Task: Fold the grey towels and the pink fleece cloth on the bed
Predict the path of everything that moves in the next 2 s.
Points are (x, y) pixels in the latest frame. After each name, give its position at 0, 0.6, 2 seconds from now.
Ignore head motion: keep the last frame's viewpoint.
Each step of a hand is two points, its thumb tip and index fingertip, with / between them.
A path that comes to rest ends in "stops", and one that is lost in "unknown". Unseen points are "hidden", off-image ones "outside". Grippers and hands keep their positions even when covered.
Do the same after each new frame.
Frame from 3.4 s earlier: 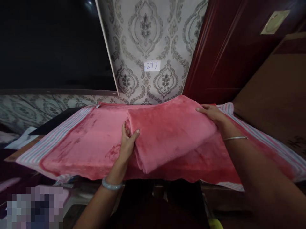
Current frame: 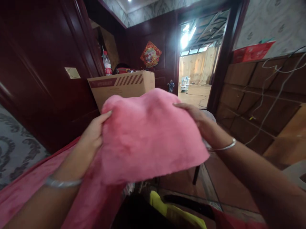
folded pink fleece cloth: (151, 137) (191, 124) (192, 127)
right hand: (172, 106)/(167, 109) (204, 105)/(201, 105) (188, 108)/(186, 106)

